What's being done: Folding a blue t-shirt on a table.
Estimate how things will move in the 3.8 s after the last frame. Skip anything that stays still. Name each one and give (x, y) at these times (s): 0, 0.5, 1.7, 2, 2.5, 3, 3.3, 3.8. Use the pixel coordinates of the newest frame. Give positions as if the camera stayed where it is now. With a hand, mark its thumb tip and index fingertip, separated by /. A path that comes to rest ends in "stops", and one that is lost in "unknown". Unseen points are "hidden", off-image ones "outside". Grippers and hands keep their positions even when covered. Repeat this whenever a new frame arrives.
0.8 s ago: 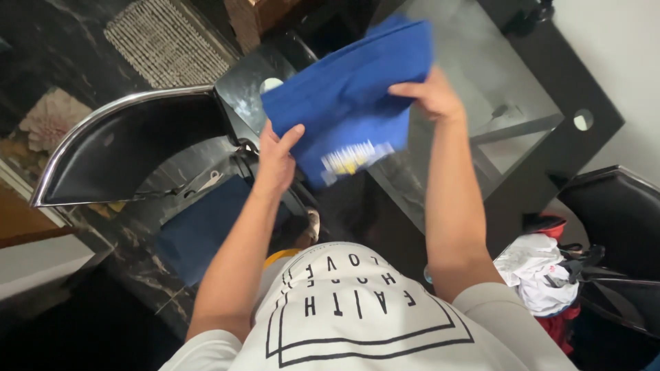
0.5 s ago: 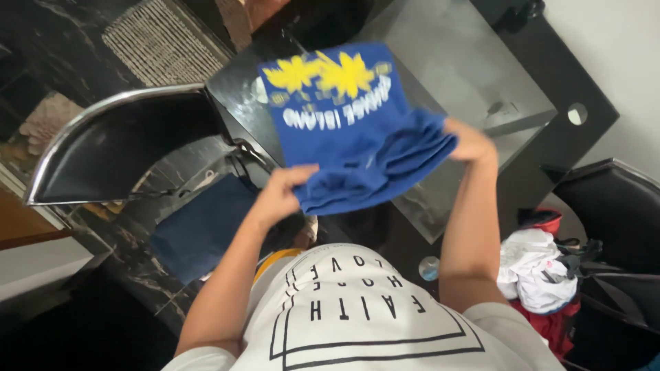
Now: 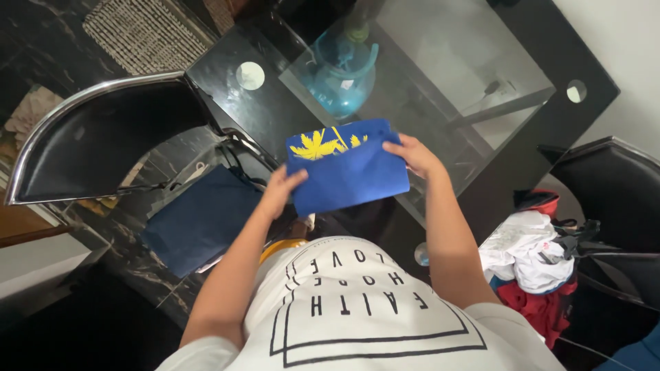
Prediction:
blue printed t-shirt: (346, 170) (346, 154) (344, 163) (341, 160) (348, 162) stops
left hand: (304, 174)/(305, 163) (304, 141)/(309, 137) (313, 217)/(315, 164) (296, 193)/(305, 171) (299, 153)/(296, 153) (302, 138)/(299, 144) (300, 144)/(301, 146) (330, 198)/(295, 150)
right hand: (384, 145)/(380, 140) (392, 129)/(399, 127) (378, 192)/(380, 158) (389, 178)/(384, 160) (396, 138)/(407, 122) (400, 147)/(407, 141) (403, 146)/(404, 139) (384, 166)/(390, 145)

